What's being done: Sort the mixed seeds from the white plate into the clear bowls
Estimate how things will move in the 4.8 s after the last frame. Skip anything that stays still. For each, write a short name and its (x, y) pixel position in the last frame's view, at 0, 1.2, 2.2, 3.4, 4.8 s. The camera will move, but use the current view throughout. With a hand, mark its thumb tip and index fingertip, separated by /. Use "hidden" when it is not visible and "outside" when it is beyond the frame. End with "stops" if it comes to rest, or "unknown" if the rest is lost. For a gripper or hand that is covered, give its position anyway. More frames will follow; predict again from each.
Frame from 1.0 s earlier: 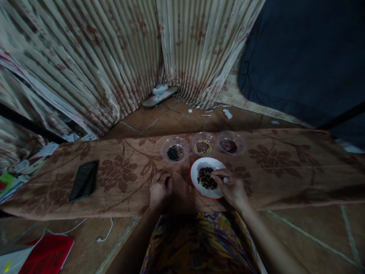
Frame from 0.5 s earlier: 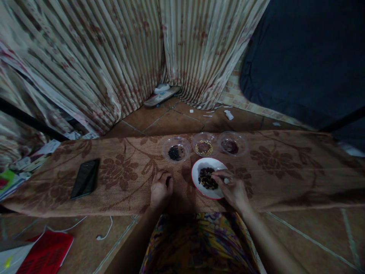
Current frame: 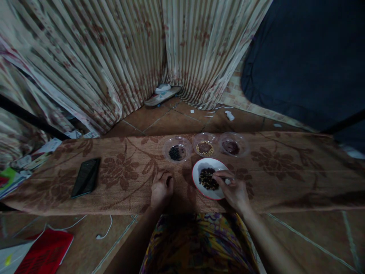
metal tweezers: (218, 175) (223, 174) (222, 175) (229, 176) (235, 162)
right hand: (215, 176)/(213, 177) (220, 174)/(219, 175) (218, 174)/(216, 175) (224, 175)/(222, 176) (229, 161)/(227, 161)

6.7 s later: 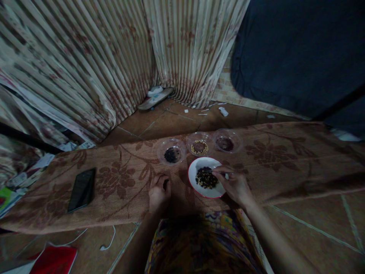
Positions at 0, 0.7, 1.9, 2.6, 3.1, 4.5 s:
metal tweezers: (218, 172) (224, 169) (219, 173) (227, 163) (224, 170) (221, 175)
right hand: (214, 172)/(213, 173) (219, 169)/(218, 170) (215, 174)/(213, 175) (222, 163)/(220, 163) (219, 170)/(216, 172) (217, 174)/(215, 175)

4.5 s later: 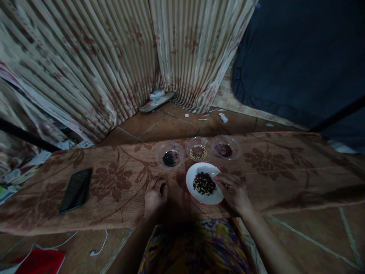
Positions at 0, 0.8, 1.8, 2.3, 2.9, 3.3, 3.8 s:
metal tweezers: (219, 181) (219, 182) (232, 174) (224, 180) (224, 181) (245, 165) (244, 168)
right hand: (215, 180)/(213, 181) (216, 181)/(213, 182) (227, 173)/(226, 174) (220, 181)/(218, 181) (221, 182)/(219, 182) (237, 164)/(235, 165) (237, 168)/(237, 168)

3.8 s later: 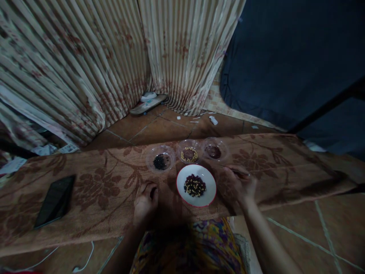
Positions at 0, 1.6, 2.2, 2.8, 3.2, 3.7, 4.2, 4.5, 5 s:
metal tweezers: (231, 170) (225, 176) (225, 175) (218, 186) (219, 186) (219, 188) (233, 165) (239, 155) (218, 183)
right hand: (225, 169)/(225, 170) (220, 174)/(217, 176) (222, 174)/(221, 175) (216, 187)/(215, 187) (217, 187)/(216, 187) (219, 188)/(218, 188) unknown

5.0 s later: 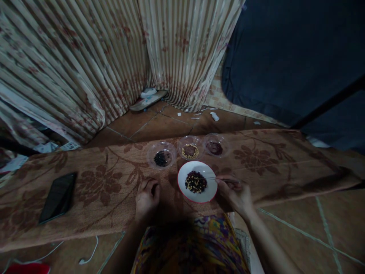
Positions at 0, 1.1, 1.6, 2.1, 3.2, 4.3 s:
metal tweezers: (220, 179) (214, 179) (214, 179) (221, 169) (212, 179) (219, 166)
right hand: (217, 180)/(217, 179) (211, 180)/(210, 181) (210, 181)/(210, 181) (214, 168)/(213, 168) (207, 180)/(207, 182) (212, 165)/(211, 166)

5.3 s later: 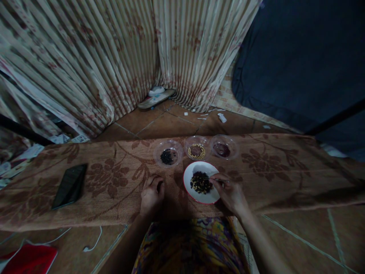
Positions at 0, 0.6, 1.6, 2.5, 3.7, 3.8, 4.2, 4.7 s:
metal tweezers: (216, 180) (215, 180) (224, 168) (221, 177) (220, 180) (223, 178) (243, 156) (217, 179)
right hand: (211, 179)/(210, 181) (211, 179)/(210, 182) (220, 167)/(219, 166) (217, 179)/(215, 180) (217, 183)/(214, 182) (221, 180)/(218, 180) (241, 154)/(239, 155) (212, 180)/(210, 181)

